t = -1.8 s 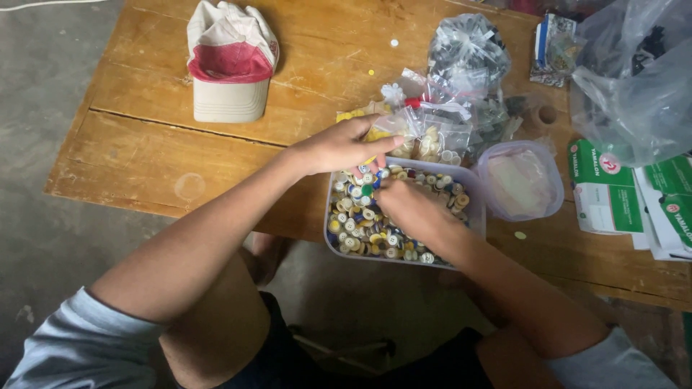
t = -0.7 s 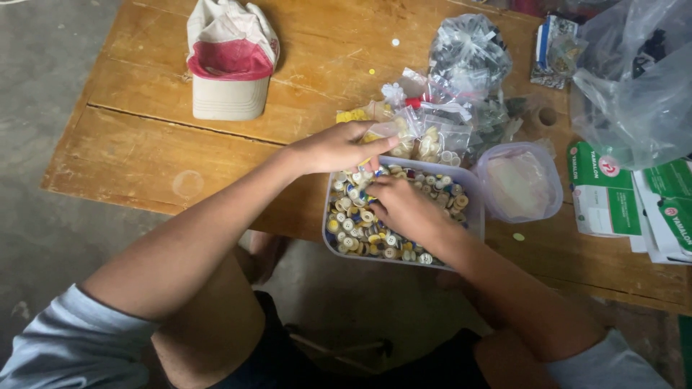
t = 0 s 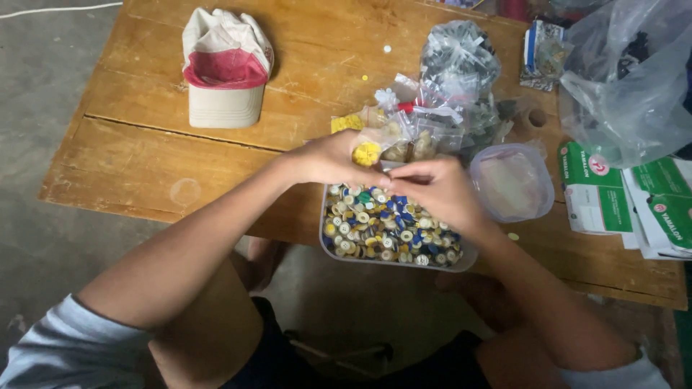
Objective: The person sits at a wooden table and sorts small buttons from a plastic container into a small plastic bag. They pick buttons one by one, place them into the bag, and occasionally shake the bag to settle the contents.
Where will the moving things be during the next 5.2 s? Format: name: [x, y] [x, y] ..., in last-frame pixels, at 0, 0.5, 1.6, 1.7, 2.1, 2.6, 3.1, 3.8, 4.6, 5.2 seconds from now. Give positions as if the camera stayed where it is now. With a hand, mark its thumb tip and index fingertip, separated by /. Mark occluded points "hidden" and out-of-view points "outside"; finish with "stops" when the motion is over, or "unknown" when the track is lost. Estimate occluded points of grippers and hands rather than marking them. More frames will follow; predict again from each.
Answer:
small clear bag of yellow buttons: [369, 151] [380, 149] [393, 158] [388, 155] [390, 150] [381, 145] [389, 150] [383, 156] [383, 168] [377, 165]
left hand: [391, 178]/[391, 146] [405, 178]/[404, 163] [421, 182]/[414, 175] [414, 173]/[407, 162] [397, 168]/[397, 151] [410, 151]/[394, 139] [413, 161]/[397, 151] [407, 161]/[398, 160] [408, 195]/[392, 167] [389, 176]/[383, 163]
right hand: [391, 184]/[387, 178] [438, 158]/[431, 144] [437, 154]/[424, 139] [429, 186]/[425, 174] [401, 209]/[394, 204] [416, 205]/[422, 193] [372, 239]/[398, 209] [402, 206]/[400, 194] [422, 198]/[417, 196] [401, 191]/[397, 186]

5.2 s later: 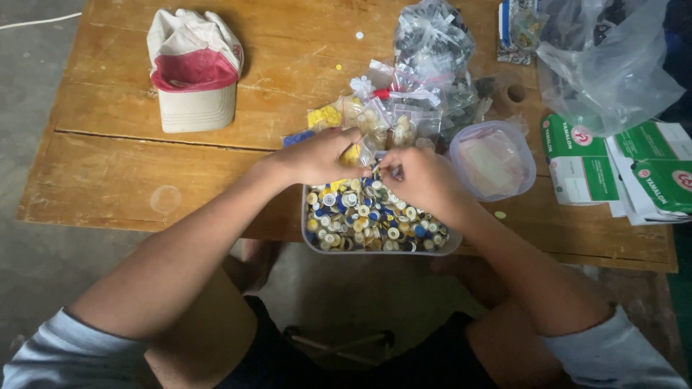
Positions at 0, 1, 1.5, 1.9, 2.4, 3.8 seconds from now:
small clear bag of yellow buttons: [354, 155] [355, 163] [355, 154] [353, 154] [349, 153] [354, 137]
left hand: [366, 165]/[360, 152] [355, 185]/[365, 158] [367, 170]/[372, 149] [355, 170]/[368, 142] [356, 169]/[366, 142] [388, 154]/[370, 119]
right hand: [382, 179]/[378, 174] [368, 189]/[369, 182] [374, 198]/[371, 194] [369, 189]/[365, 187] [378, 180]/[372, 176] [381, 174]/[376, 172]

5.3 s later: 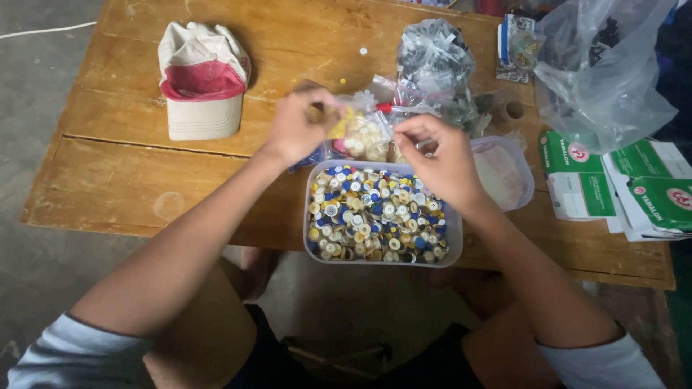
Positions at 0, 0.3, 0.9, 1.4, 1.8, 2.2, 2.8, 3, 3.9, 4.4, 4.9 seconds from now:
small clear bag of yellow buttons: [338, 121] [318, 109] [329, 128] [339, 147] stops
small clear zip bag: hidden hidden hidden hidden [420, 153] [406, 144] [374, 175] [366, 243] [378, 311] [389, 265] [379, 244]
left hand: [342, 123]/[339, 117] [319, 118]/[313, 117] [355, 148]/[344, 153] [387, 208]/[379, 198] [417, 172]/[408, 150] [394, 161]/[394, 160] [382, 137]/[419, 175] [366, 227]/[380, 254] [373, 323]/[376, 321] [419, 283]/[406, 244] [400, 255]/[393, 215]
right hand: [395, 137]/[394, 128] [396, 145]/[394, 139] [475, 159]/[487, 162] [481, 170]/[500, 144] [429, 139]/[434, 130] [424, 127]/[424, 127] [393, 166]/[387, 157] [378, 239]/[372, 224] [378, 330]/[384, 323] [413, 252]/[411, 255] [403, 249]/[401, 239]

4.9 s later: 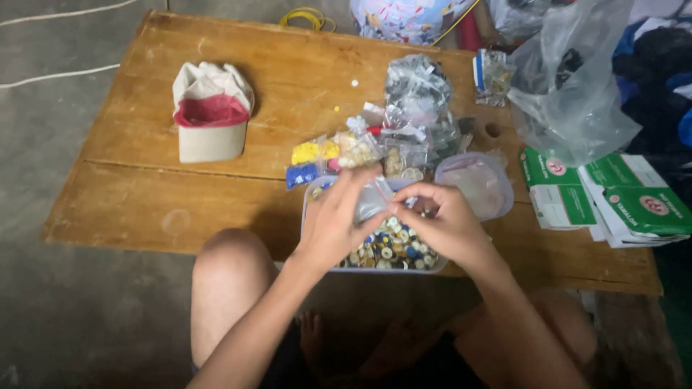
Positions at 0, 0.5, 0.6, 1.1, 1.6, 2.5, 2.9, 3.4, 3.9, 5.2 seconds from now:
small clear zip bag: [372, 201] [369, 201] [370, 204] [360, 189] [362, 198] [341, 192] [344, 189] [344, 196] [345, 198] [374, 199]
left hand: [389, 210]/[381, 170] [380, 210]/[373, 185] [381, 206]/[372, 190] [372, 200]/[356, 160] [385, 208]/[376, 177] [348, 186]/[355, 175] [368, 192]/[360, 169] [370, 199]/[356, 176] [370, 201]/[353, 181] [392, 212]/[379, 178]
right hand: [393, 208]/[392, 200] [379, 203]/[378, 194] [376, 199]/[368, 191] [413, 198]/[410, 188] [393, 214]/[398, 200] [389, 232]/[385, 226] [390, 216]/[386, 199] [392, 204]/[389, 202] [403, 200]/[396, 193] [397, 187]/[398, 175]

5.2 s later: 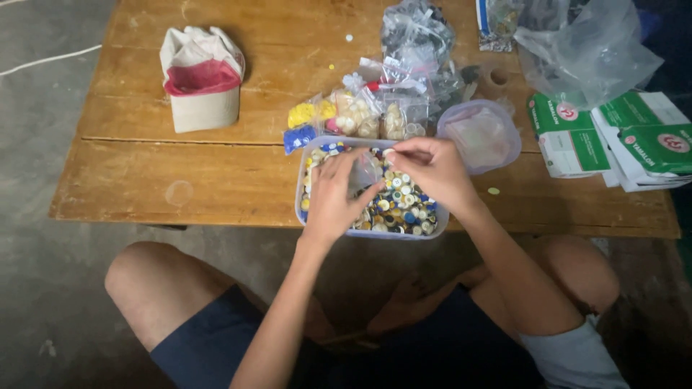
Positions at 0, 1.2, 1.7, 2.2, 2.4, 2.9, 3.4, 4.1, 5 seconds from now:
small clear zip bag: [364, 173] [358, 179] [322, 162] [323, 160] [328, 161] [333, 164] [340, 167] [344, 179] [307, 147]
white button: [388, 155] [367, 162] hidden hidden hidden hidden hidden hidden hidden
white button: hidden hidden hidden hidden hidden [373, 156] [378, 147] [359, 165] hidden
left hand: [385, 185]/[369, 150] [383, 191]/[365, 156] [311, 160]/[325, 142] [317, 162]/[331, 147] [323, 158]/[336, 148] [325, 157]/[341, 146] [333, 162]/[348, 152] [371, 184]/[351, 151] [302, 158]/[318, 148]
right hand: [388, 158]/[389, 146] [374, 169]/[366, 161] [393, 185]/[390, 174] [395, 166]/[387, 162] [386, 170]/[378, 172] [378, 157]/[373, 149] [380, 154]/[380, 140] [367, 169]/[359, 153] [366, 175]/[364, 170]

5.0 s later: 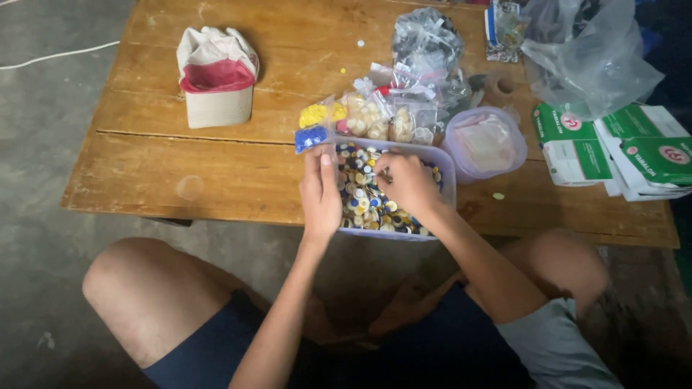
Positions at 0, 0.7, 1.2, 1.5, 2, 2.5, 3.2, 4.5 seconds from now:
small clear zip bag: [323, 148] [325, 157] [339, 141] [337, 143] [338, 148] [340, 152] [367, 192] [315, 156]
left hand: [319, 158]/[333, 150] [340, 154]/[323, 127] [345, 143]/[349, 135] [347, 142]/[351, 139] [348, 146]/[348, 141] [354, 149]/[350, 138] [388, 199]/[365, 171] [296, 124]/[333, 127]
right hand: [376, 179]/[374, 175] [383, 191]/[370, 180] [382, 176]/[375, 170] [373, 183]/[371, 177] [371, 179]/[368, 171] [365, 181]/[366, 171] [388, 184]/[380, 161] [350, 185]/[347, 179]

